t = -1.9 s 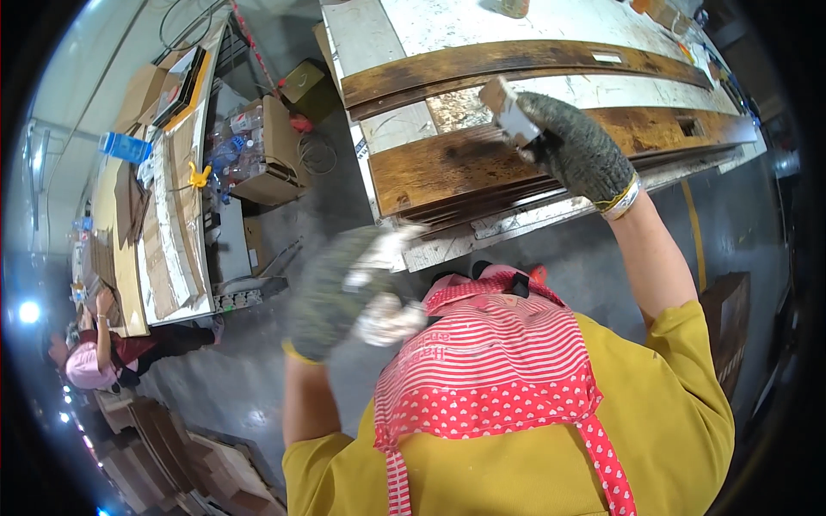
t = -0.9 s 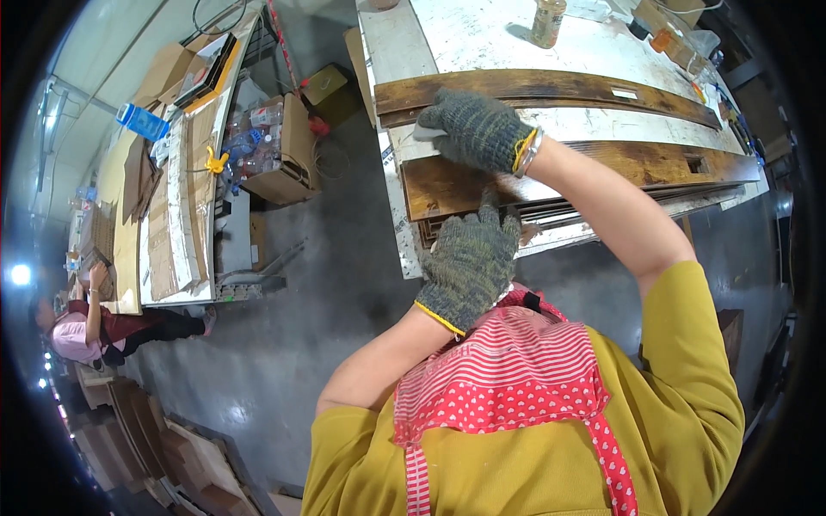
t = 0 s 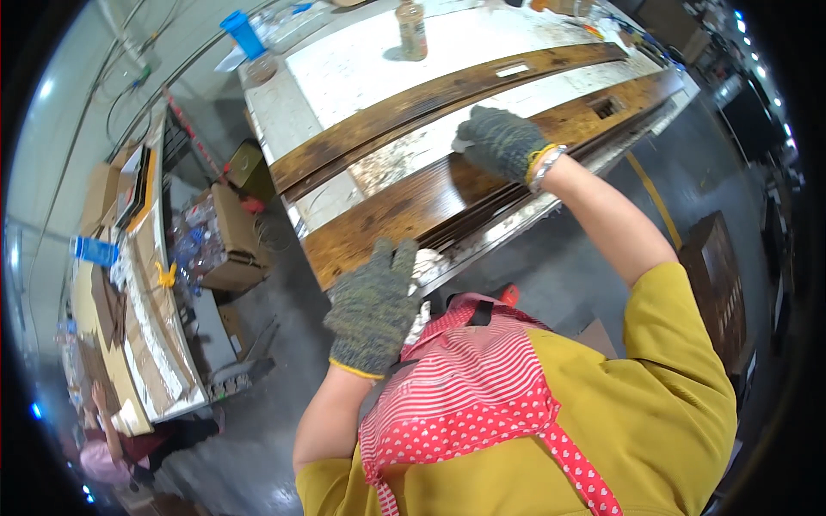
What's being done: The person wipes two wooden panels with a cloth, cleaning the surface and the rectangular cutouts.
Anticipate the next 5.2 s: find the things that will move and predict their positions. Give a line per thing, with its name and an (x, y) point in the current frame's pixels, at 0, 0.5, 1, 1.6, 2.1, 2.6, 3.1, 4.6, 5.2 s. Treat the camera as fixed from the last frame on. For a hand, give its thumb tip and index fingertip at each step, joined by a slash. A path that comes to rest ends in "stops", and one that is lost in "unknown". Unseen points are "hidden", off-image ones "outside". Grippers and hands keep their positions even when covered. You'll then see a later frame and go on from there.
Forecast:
stained white cloth: (423, 273) (408, 291) (462, 202) (527, 151) (583, 121) (575, 125) (573, 129) (679, 82) outside
small sanding block: (461, 144) (547, 105) hidden hidden hidden hidden hidden hidden (637, 59)
left hand: (423, 288)/(405, 246) (396, 280)/(396, 257) (462, 168)/(445, 159) (524, 129)/(516, 120) (580, 104)/(575, 100) (574, 112)/(563, 105) (573, 115)/(556, 108) (683, 73)/(675, 67) outside
right hand: (455, 152)/(462, 147) (541, 119)/(544, 118) (583, 99)/(585, 99) (615, 83)/(614, 83) (615, 89)/(615, 90) (639, 81)/(636, 80) (672, 72)/(669, 69) (647, 77)/(634, 74) (646, 62)/(630, 65)

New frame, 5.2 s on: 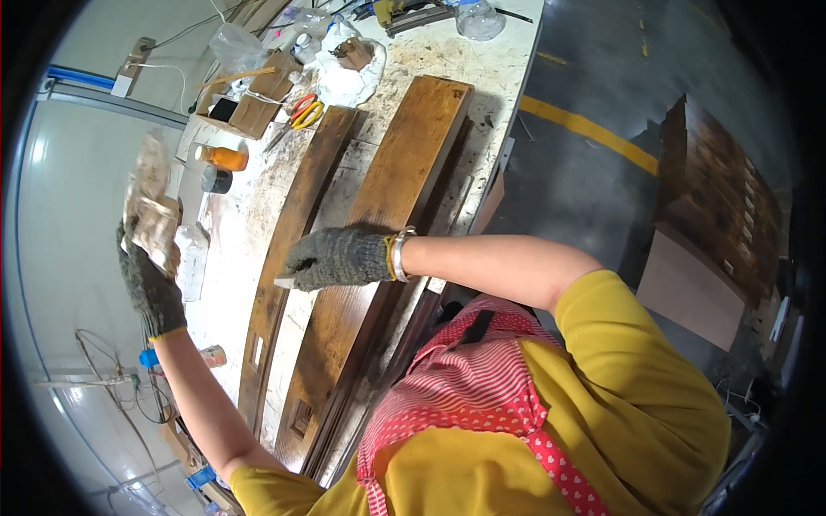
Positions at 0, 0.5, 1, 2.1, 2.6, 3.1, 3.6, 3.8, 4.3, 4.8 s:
stained white cloth: (152, 206) (463, 107) (228, 162) (307, 419) (292, 492) (276, 493) (278, 402) (288, 387) (282, 379) (272, 475)
small sanding block: (285, 280) (300, 286) (295, 247) (301, 213) (332, 182) (346, 165) (316, 260) (287, 264) (276, 279) (227, 362)
long brown wooden panel with rectangular cutout: (268, 316) (268, 316) (268, 316) (268, 316) (268, 316) (268, 316) (270, 312) (276, 301) (277, 294) (256, 370)
left hand: (145, 218)/(149, 207) (444, 142)/(457, 103) (200, 157)/(202, 133) (303, 421)/(291, 419) (289, 497)/(285, 498) (267, 493)/(264, 493) (261, 389)/(258, 381) (273, 369)/(266, 364) (271, 363)/(265, 356) (255, 451)/(245, 441)
right hand: (290, 288)/(298, 275) (298, 296)/(288, 283) (307, 251)/(299, 248) (315, 214)/(302, 197) (336, 188)/(329, 165) (358, 170)/(348, 151) (303, 269)/(307, 235) (287, 279)/(297, 253) (279, 292)/(285, 265) (242, 387)/(226, 344)

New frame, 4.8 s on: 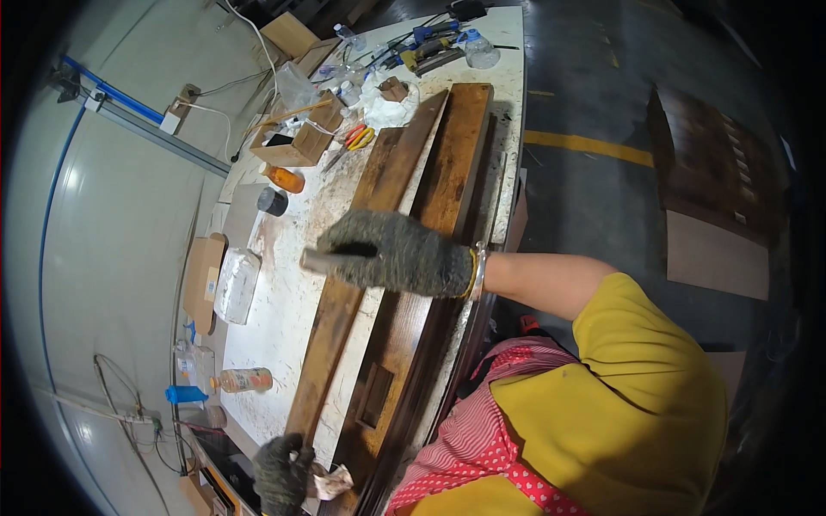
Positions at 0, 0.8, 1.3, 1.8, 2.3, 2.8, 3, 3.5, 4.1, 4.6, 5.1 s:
stained white cloth: (332, 482) (315, 490) (379, 468) (360, 459) (380, 449) (343, 502) (348, 487) (362, 361) (413, 260) (422, 267) (417, 269)
small sanding block: (323, 262) (371, 245) (380, 204) (413, 142) (429, 97) (423, 105) (420, 109) (412, 120) (462, 55) (458, 83) (471, 77)
long brown wooden panel with rectangular cutout: (333, 322) (413, 317) (413, 326) (425, 319) (429, 344) (446, 324) (434, 343) (417, 315) (431, 264) (433, 264) (429, 270)
left hand: (311, 450)/(299, 440) (289, 494)/(272, 482) (363, 442)/(334, 425) (351, 470)/(337, 474) (358, 463)/(341, 457) (330, 510)/(327, 510) (336, 494)/(329, 494) (355, 371)/(344, 371) (437, 286)/(382, 263) (437, 309)/(388, 267) (438, 307)/(386, 266)
right hand: (337, 288)/(323, 248) (379, 247)/(371, 236) (396, 205)/(383, 195) (429, 136)/(415, 129) (447, 104)/(430, 100) (440, 106)/(423, 100) (437, 118)/(419, 110) (422, 118)/(408, 116) (469, 56)/(455, 52) (471, 84)/(450, 80) (487, 79)/(470, 73)

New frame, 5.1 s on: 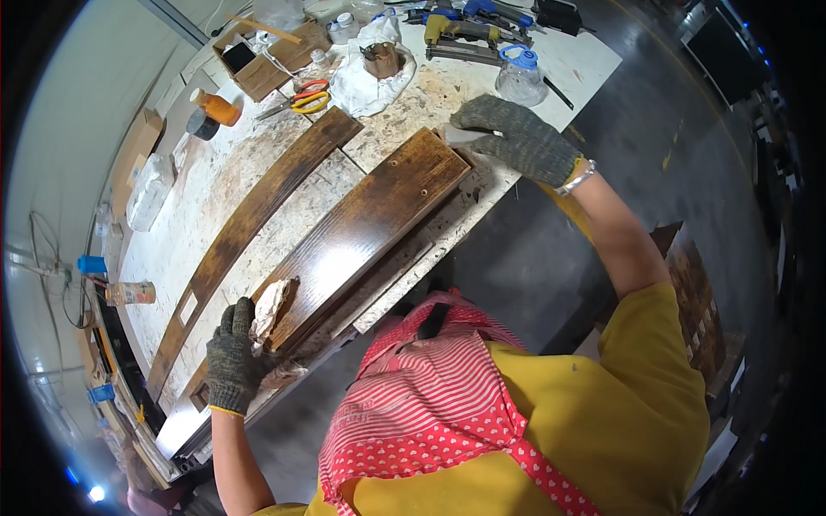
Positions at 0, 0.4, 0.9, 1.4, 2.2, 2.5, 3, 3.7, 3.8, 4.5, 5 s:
stained white cloth: (271, 313) (270, 315) (272, 313) (273, 311) (214, 404) (215, 403) (219, 400) stops
small sanding block: (461, 134) (502, 172) (484, 187) (463, 189) (329, 323) (382, 264) (310, 321) (307, 322) (298, 328) (364, 264) (303, 327)
long brown wooden panel with rectangular cutout: (316, 271) (319, 266) (322, 264) (326, 256) (287, 304) (280, 309) (280, 306) (277, 309) (276, 311) (267, 309) (273, 304)
left hand: (273, 359)/(243, 301) (272, 356)/(244, 299) (272, 353)/(244, 298) (276, 351)/(245, 297) (204, 389)/(187, 370) (203, 384)/(188, 366) (205, 381)/(190, 364) stops
right hand: (480, 151)/(464, 125) (508, 188)/(503, 159) (481, 202)/(484, 171) (457, 208)/(469, 174) (344, 317)/(334, 299) (374, 276)/(380, 253) (308, 328)/(307, 320) (316, 338)/(301, 313) (312, 343)/(302, 323) (361, 279)/(348, 258) (303, 337)/(291, 317)

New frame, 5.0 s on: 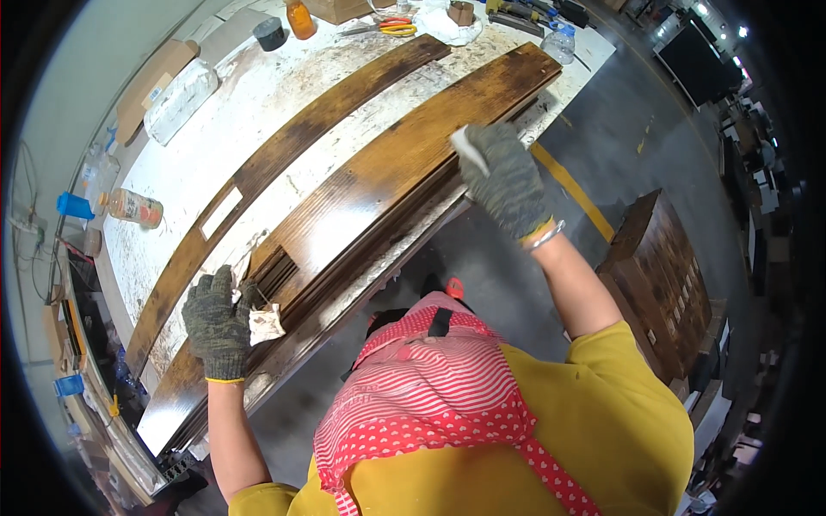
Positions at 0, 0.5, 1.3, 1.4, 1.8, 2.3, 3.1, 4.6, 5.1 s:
stained white cloth: (263, 322) (239, 317) (396, 43) (410, 39) (427, 31) (418, 24) (414, 30) (438, 44) (452, 30)
small sanding block: (467, 148) (438, 217) (562, 40) (544, 37) (510, 32) (477, 10) (467, 9) (462, 16) (470, 6)
long brown wooden panel with rectangular cutout: (312, 232) (480, 110) stops
left hand: (241, 290)/(222, 270) (212, 279)/(206, 244) (397, 9)/(401, 9) (416, 8)/(414, 10) (442, 5)/(424, 11) (412, 23)/(420, 16) (408, 32)/(423, 16) (427, 33)/(436, 27) (446, 5)/(437, 10)
right hand: (460, 165)/(456, 137) (456, 231)/(443, 200) (576, 41)/(565, 38) (557, 39)/(548, 36) (517, 29)/(508, 32) (478, 12)/(476, 11) (469, 7)/(464, 9) stops

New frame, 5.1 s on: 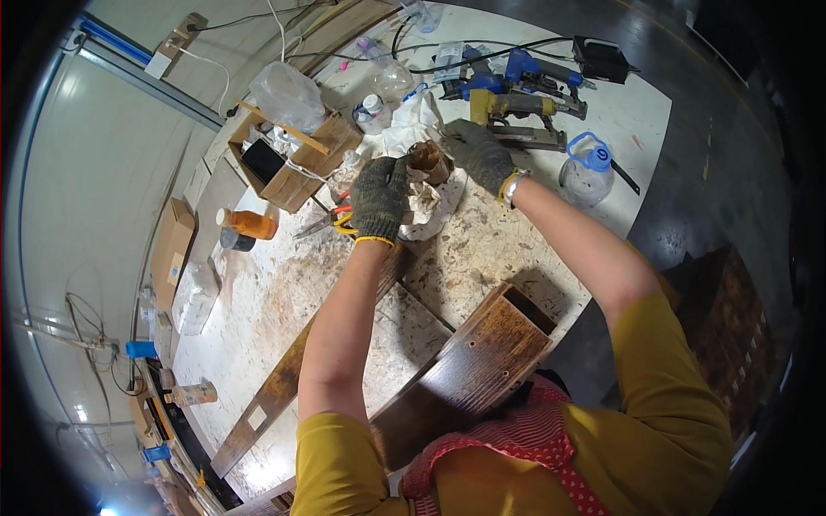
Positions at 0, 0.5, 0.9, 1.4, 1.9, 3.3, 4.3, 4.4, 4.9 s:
stained white cloth: (421, 203) (421, 195) (347, 231) (268, 409) (273, 500) (278, 492) (247, 496) stops
small sanding block: (441, 137) (454, 153) (477, 147) (592, 319) (499, 408) (462, 420) (352, 497) (348, 495) (335, 501)
long brown wooden panel with rectangular cutout: (426, 406) (426, 406) (426, 406) (426, 406) (331, 445) (322, 444) (344, 405) (340, 405) (330, 417)
left hand: (401, 164)/(395, 168) (410, 158)/(399, 156) (321, 200)/(321, 191) (244, 375)/(246, 359) (257, 481)/(252, 473) (258, 474)/(253, 467) (228, 484)/(224, 480) stops
right hand: (439, 144)/(444, 139) (462, 145)/(456, 151) (488, 154)/(481, 145) (593, 332)/(598, 298) (495, 417)/(500, 403) (459, 423)/(446, 414) (357, 500)/(348, 496) (352, 498)/(343, 492) (338, 502)/(331, 500)

